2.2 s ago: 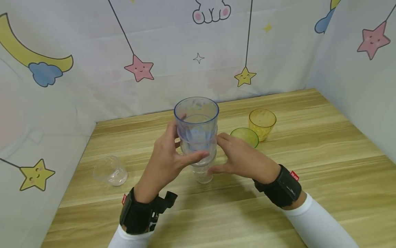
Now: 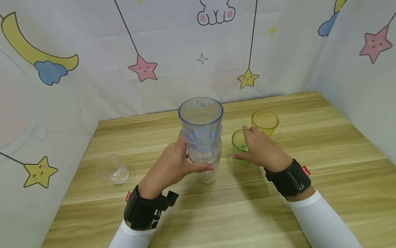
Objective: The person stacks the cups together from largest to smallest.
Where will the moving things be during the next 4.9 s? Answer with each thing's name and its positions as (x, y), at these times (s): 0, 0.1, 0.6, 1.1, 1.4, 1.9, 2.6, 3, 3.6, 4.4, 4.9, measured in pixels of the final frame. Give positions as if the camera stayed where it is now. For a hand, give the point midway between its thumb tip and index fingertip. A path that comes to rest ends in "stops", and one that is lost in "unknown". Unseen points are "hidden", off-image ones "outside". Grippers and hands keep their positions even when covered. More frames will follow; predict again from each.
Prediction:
green translucent cup: (243, 146) (243, 146) (242, 147) (241, 146) (241, 143) (242, 136) (240, 124) (244, 116) (248, 107) (253, 94) (250, 93)
right hand: (235, 141) (234, 141) (235, 143) (232, 140) (232, 138) (233, 130) (230, 119) (234, 110) (240, 100) (257, 87) (262, 86)

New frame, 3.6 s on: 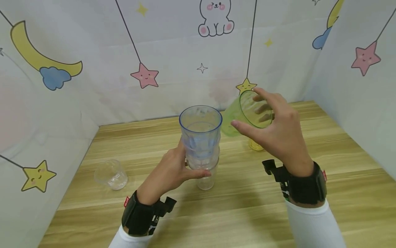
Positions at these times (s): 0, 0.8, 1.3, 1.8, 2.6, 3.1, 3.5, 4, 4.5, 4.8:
green translucent cup: (246, 114) (252, 101) (249, 100) (235, 105) (204, 121) stops
right hand: (239, 107) (255, 95) (260, 94) (249, 98) (220, 109) (212, 114) (210, 117) (206, 125) (203, 136) (204, 142)

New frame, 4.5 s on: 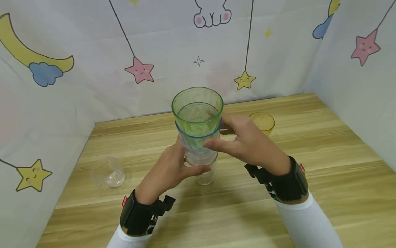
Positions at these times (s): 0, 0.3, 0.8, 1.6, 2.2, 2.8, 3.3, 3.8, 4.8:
right hand: (199, 132) (201, 138) (205, 140) (211, 134) (219, 128) (223, 124) (229, 121) (232, 121) (236, 120)

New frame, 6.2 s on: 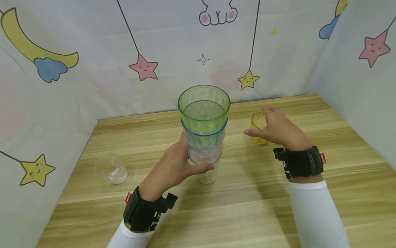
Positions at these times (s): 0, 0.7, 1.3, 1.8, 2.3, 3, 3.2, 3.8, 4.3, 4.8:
yellow translucent cup: (262, 127) (262, 127) (263, 128) (261, 129) (260, 125) (258, 117) (258, 116) (255, 117) (258, 111) (259, 108)
right hand: (249, 119) (256, 120) (257, 122) (256, 121) (254, 116) (253, 109) (253, 107) (246, 109) (249, 101) (251, 97)

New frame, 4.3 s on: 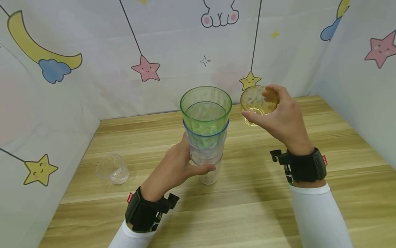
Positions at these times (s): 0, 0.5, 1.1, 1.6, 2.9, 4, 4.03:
yellow translucent cup: (258, 105) (259, 101) (257, 99) (257, 96) (263, 88) (269, 85) (269, 85)
right hand: (251, 101) (252, 98) (251, 97) (253, 95) (272, 87) (289, 92) unknown

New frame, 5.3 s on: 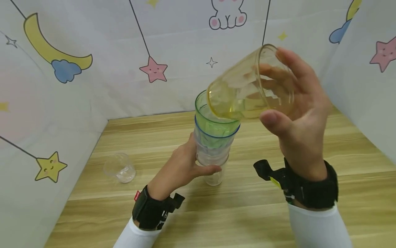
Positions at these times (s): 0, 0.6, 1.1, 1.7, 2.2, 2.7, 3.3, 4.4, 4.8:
yellow translucent cup: (250, 86) (234, 87) (221, 102) stops
left hand: (212, 149) (212, 148) (212, 148) (211, 147) (202, 148) (187, 146) (174, 145) (150, 142) (142, 144)
right hand: (263, 83) (238, 79) (218, 91) (211, 110) (206, 122) (205, 127) (200, 135) (202, 141) (202, 142)

